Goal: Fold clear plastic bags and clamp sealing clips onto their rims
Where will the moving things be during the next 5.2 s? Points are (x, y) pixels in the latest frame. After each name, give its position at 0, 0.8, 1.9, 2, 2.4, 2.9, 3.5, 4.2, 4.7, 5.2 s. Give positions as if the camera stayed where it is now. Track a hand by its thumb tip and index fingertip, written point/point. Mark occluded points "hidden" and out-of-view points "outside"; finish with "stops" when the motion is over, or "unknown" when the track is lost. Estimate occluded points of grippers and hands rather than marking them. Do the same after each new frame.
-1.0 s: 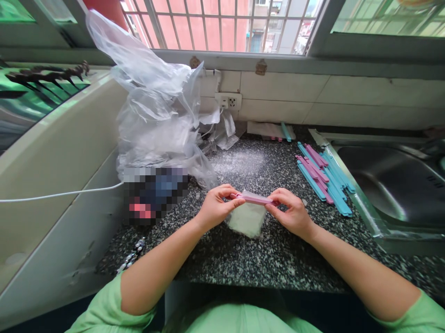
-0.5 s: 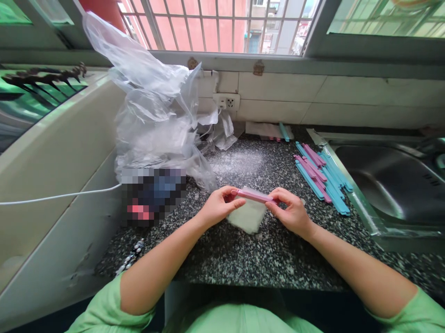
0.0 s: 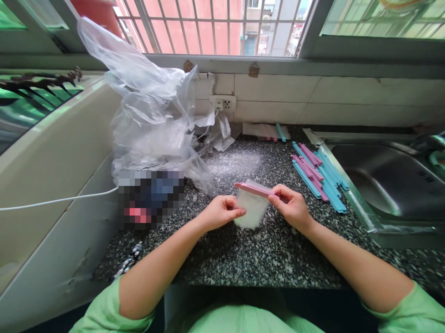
pink sealing clip: (254, 190) (250, 195) (270, 133) (272, 130) (274, 128) (276, 132) stops
small folded clear plastic bag: (251, 208) (245, 212) (256, 136) (259, 131) (263, 127) stops
clear plastic bag: (220, 134) (220, 134) (220, 134) (220, 134) (220, 134) (225, 133) (247, 143) (256, 209) (252, 227) (255, 239)
left hand: (249, 213)/(239, 215) (244, 198)/(237, 203) (256, 153)/(256, 139) (260, 151)/(260, 140) (258, 145)/(254, 136) (228, 146)/(223, 139) (238, 155)/(236, 151) (240, 234)/(242, 236) (231, 270)/(237, 270) (228, 235)/(230, 220)
right hand: (268, 195)/(271, 200) (259, 206)/(261, 207) (272, 145)/(273, 144) (274, 140)/(275, 140) (273, 134)/(277, 136) (232, 129)/(234, 133) (272, 150)/(274, 156) (314, 242)/(318, 249) (281, 215)/(274, 212) (283, 227)/(278, 213)

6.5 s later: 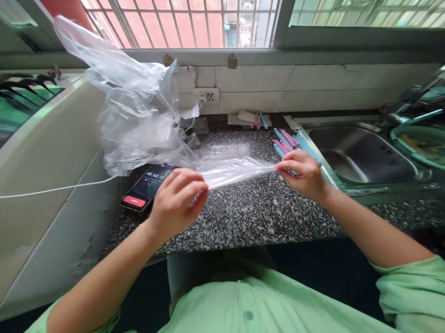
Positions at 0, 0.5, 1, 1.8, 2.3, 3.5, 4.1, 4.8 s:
clear plastic bag: (235, 171) (230, 197) (235, 200) (253, 201) (249, 198) (243, 198) (242, 199) (235, 187)
left hand: (206, 191)/(209, 191) (239, 237)/(240, 240) (258, 236)/(254, 242) (243, 240)/(239, 215) (230, 211)/(234, 212) (226, 211)/(232, 210) (219, 206)/(224, 207) (217, 193)/(209, 177)
right hand: (278, 167)/(274, 171) (263, 180)/(260, 182) (267, 205)/(261, 205) (275, 198)/(270, 198) (273, 204)/(266, 200) (257, 209)/(251, 208) (267, 204)/(261, 203) (260, 198)/(263, 203)

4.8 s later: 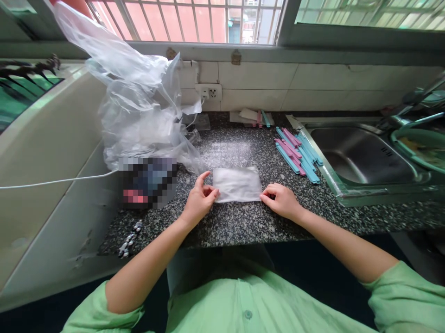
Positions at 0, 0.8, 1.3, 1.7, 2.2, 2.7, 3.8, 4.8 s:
clear plastic bag: (236, 184) (241, 186) (240, 184) (239, 183) (243, 183) (241, 191) (247, 188) (244, 183)
left hand: (218, 190)/(210, 173) (228, 201)/(232, 195) (229, 202)/(232, 194) (237, 201)/(236, 194) (226, 197)/(231, 190) (229, 200)/(231, 198) (225, 187)/(225, 190) (225, 182)/(225, 170)
right hand: (261, 195)/(264, 201) (262, 203)/(262, 202) (262, 199)/(265, 201) (256, 200)/(260, 201) (259, 198)/(264, 203) (260, 199)/(259, 202) (269, 190)/(273, 200) (264, 186)/(266, 190)

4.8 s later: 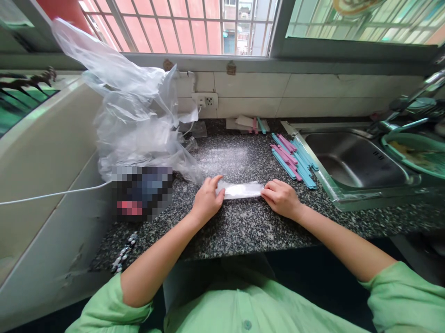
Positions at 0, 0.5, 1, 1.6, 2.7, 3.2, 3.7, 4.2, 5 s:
clear plastic bag: (241, 191) (244, 186) (236, 187) (231, 192) (223, 189) (223, 177) (220, 185) (219, 182) (219, 196)
left hand: (223, 189)/(222, 177) (240, 187)/(238, 188) (228, 184)/(222, 195) (235, 193)/(228, 202) (215, 170)/(217, 174) (233, 179)/(226, 188) (220, 175)/(221, 176) (214, 171)/(216, 170) (222, 178)/(223, 180)
right hand: (262, 193)/(264, 196) (251, 189)/(252, 186) (252, 170)/(255, 174) (245, 180)/(247, 180) (231, 199)/(237, 203) (239, 185)/(243, 193) (234, 191)/(236, 194) (230, 199)/(232, 204) (281, 158)/(286, 160)

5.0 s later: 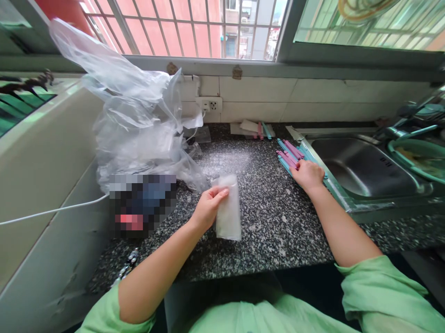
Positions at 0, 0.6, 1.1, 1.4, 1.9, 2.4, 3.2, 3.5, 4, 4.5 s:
clear plastic bag: (228, 209) (226, 210) (227, 211) (225, 214) (225, 214) (226, 220) (223, 219) (226, 222) (224, 222) (226, 218)
pink sealing clip: (289, 161) (262, 162) (240, 186) (236, 192) (236, 193) (234, 189) (233, 189) (237, 194) stops
left hand: (232, 190)/(232, 191) (230, 191)/(231, 187) (230, 191)/(231, 190) (234, 191)/(232, 191) (233, 189)/(232, 191) (239, 198)/(237, 197) (231, 188)/(233, 191) (238, 195)/(238, 196) (239, 201)/(238, 197) (231, 189)/(234, 197)
right hand: (289, 166)/(294, 168) (273, 172)/(276, 173) (255, 194)/(257, 195) (251, 198)/(253, 199) (248, 201)/(250, 199) (250, 196)/(248, 198) (257, 185)/(251, 192) (248, 201)/(245, 197) (252, 198)/(248, 197) (252, 199)/(248, 198)

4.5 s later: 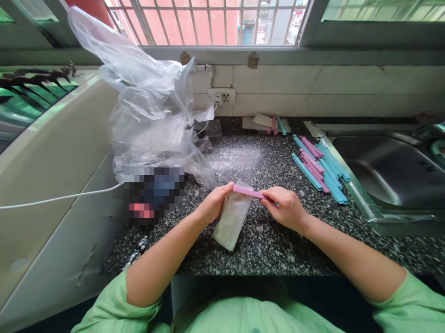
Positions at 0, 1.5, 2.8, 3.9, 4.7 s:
pink sealing clip: (249, 192) (249, 195) (250, 191) (256, 192) (269, 192)
left hand: (240, 188)/(243, 196) (235, 185)/(239, 198) (231, 183)/(233, 194) (227, 180)/(226, 191) (223, 179)/(223, 189)
right hand: (261, 200)/(258, 199) (264, 199)/(260, 199) (266, 196)/(261, 193) (270, 196)/(267, 194) (273, 197)/(269, 193)

